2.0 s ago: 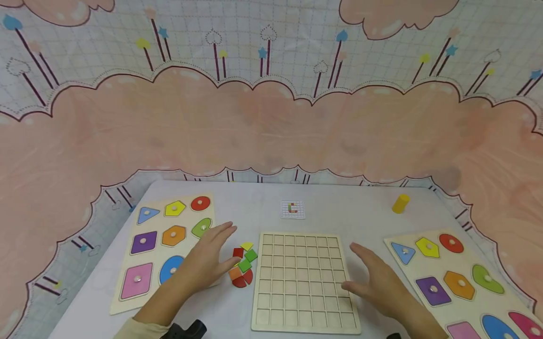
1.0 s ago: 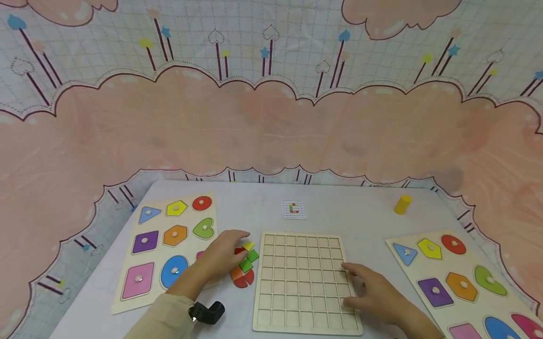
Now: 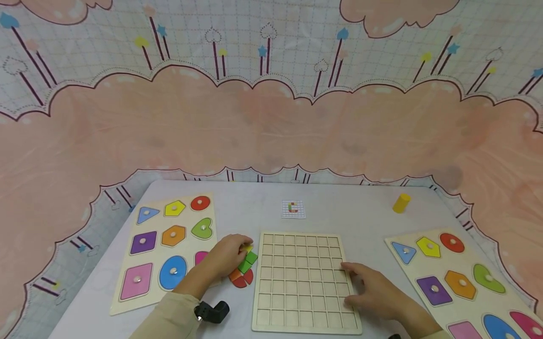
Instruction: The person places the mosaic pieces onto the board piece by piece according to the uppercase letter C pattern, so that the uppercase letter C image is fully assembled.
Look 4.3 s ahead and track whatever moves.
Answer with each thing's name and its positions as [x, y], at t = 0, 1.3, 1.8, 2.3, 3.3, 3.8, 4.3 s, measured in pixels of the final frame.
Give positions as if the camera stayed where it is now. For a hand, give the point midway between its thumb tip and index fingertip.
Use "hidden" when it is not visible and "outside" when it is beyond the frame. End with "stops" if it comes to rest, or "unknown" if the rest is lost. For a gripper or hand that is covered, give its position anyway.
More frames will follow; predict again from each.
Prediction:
yellow quarter-circle tile: [249, 248] [246, 248] [255, 247] [264, 249] [284, 248] [288, 248] [290, 248]
left hand: [245, 249] [246, 248] [253, 246] [262, 248] [282, 246] [286, 247] [287, 247]

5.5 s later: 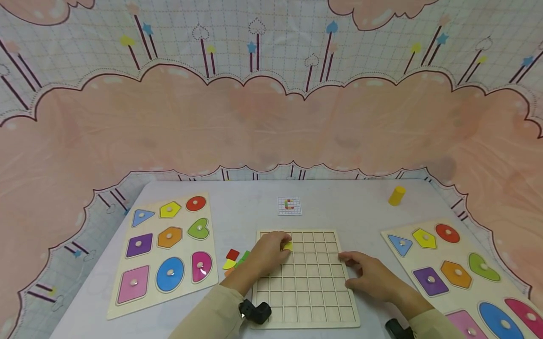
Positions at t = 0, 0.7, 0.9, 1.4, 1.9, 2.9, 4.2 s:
left hand: [284, 246] [258, 246] [246, 249] [232, 259] [229, 255] [234, 254] [236, 260]

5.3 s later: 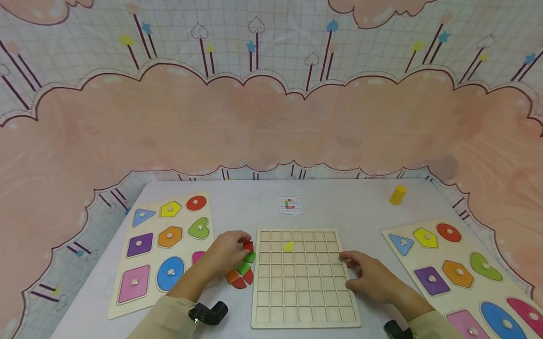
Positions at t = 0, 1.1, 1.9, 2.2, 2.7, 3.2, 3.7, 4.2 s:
red square tile: [248, 246] [287, 246] [299, 244] stops
left hand: [247, 247] [284, 244] [296, 244] [296, 244] [296, 244] [295, 244] [291, 244] [275, 243]

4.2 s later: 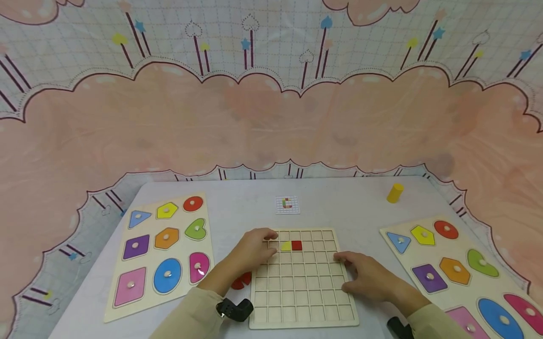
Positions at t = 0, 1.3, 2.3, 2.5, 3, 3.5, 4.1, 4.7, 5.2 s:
yellow quarter-circle tile: [224, 269] [224, 269] [223, 270] [224, 268] [224, 268] [225, 263] [243, 256] [265, 254] [286, 246]
left hand: [272, 242] [235, 265] [230, 272] [226, 268] [224, 268] [225, 265] [243, 257] [266, 254] [285, 247]

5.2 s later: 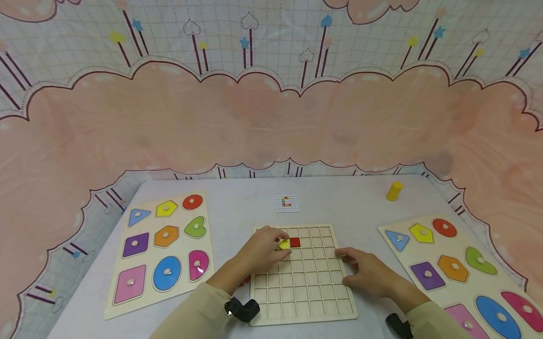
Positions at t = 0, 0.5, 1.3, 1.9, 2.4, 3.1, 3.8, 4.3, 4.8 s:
yellow quarter-circle tile: [285, 245] [295, 243] [305, 241] stops
left hand: [285, 246] [295, 244] [304, 241] [301, 241] [302, 241] [301, 240] [296, 241] [267, 245] [242, 250]

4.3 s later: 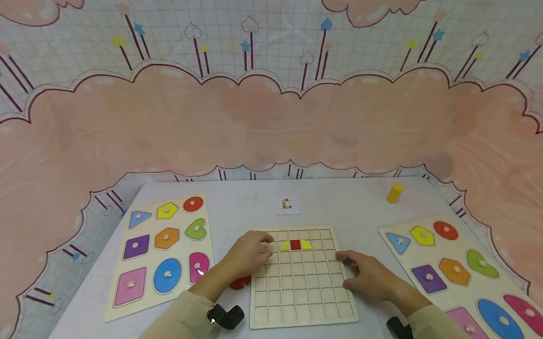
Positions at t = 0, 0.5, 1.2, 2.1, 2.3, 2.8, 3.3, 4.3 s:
green square tile: [246, 257] [246, 257] [246, 257] [244, 253] [248, 251] [268, 253] [281, 257] [285, 255]
left hand: [268, 247] [243, 252] [241, 255] [239, 253] [243, 250] [261, 252] [274, 255] [277, 254]

